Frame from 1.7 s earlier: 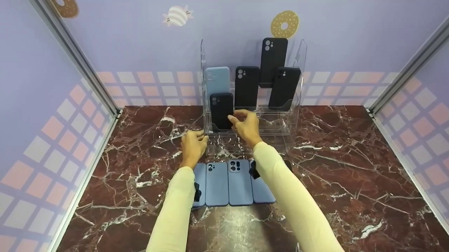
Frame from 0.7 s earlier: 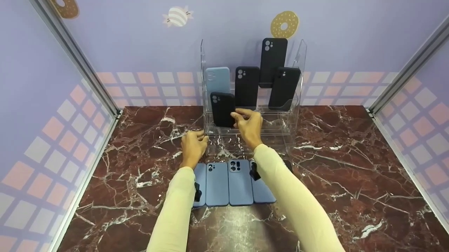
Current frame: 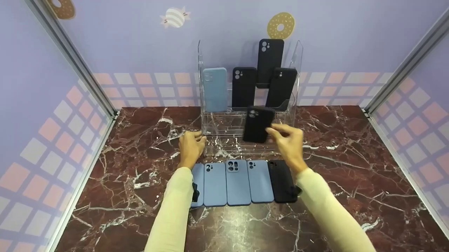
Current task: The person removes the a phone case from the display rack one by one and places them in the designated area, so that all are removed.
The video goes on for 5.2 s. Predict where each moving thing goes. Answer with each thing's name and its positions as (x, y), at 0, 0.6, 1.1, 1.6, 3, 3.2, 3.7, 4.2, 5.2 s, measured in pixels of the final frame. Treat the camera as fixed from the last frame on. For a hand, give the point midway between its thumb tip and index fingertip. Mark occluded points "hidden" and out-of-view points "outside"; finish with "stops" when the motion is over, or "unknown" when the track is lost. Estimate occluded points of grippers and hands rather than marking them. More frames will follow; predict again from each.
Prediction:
black phone case: (258, 125) (301, 151) (313, 166) (311, 177) (303, 180) stops
light blue phone case: (198, 183) (198, 183) (198, 183) (198, 183) (200, 181) (198, 203) (196, 204) hidden hidden
right hand: (265, 125) (308, 151) (320, 164) (318, 172) (308, 173) (306, 173) (306, 172) (304, 137) (294, 73)

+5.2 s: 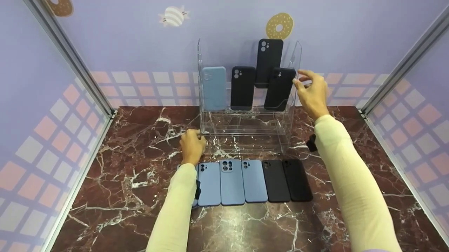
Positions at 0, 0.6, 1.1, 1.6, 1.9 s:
black phone case: (279, 89) (279, 90) (280, 91) (286, 82) (291, 87)
right hand: (293, 73) (289, 70) (292, 73) (299, 66) (307, 73)

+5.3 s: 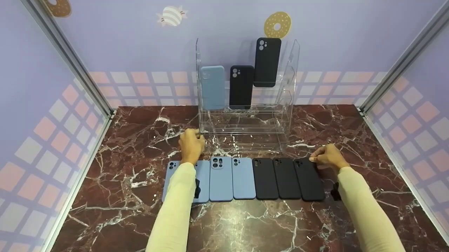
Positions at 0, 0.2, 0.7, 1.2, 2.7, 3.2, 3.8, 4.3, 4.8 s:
black phone case: (241, 87) (241, 87) (241, 87) (241, 87) (241, 87) (242, 89) (249, 81) (252, 88) (287, 116)
right hand: (307, 156) (308, 157) (300, 141) (273, 124) (247, 94) (247, 96) (253, 90) (258, 96) (291, 124)

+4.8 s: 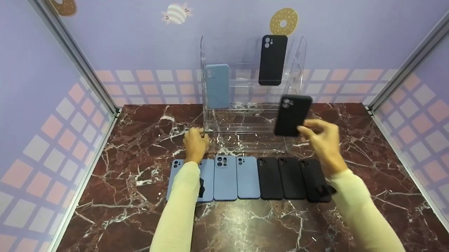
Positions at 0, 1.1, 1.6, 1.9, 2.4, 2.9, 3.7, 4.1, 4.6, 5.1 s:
black phone case: (293, 115) (343, 169) (339, 179) (337, 179) (330, 178) (327, 178) (324, 175) stops
black phone case: (270, 178) (270, 178) (270, 178) (270, 178) (262, 177) stops
right hand: (297, 124) (350, 175) (347, 182) (345, 182) (338, 180) (334, 180) (290, 152) (264, 135) (239, 113) (229, 99)

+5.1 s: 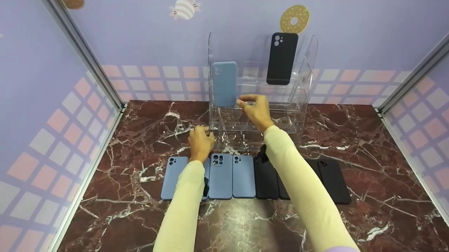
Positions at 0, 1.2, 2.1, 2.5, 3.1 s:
light blue phone case: (225, 84) (227, 81) (261, 105) (306, 133) (354, 160)
right hand: (236, 97) (233, 90) (265, 115) (311, 143) (361, 171)

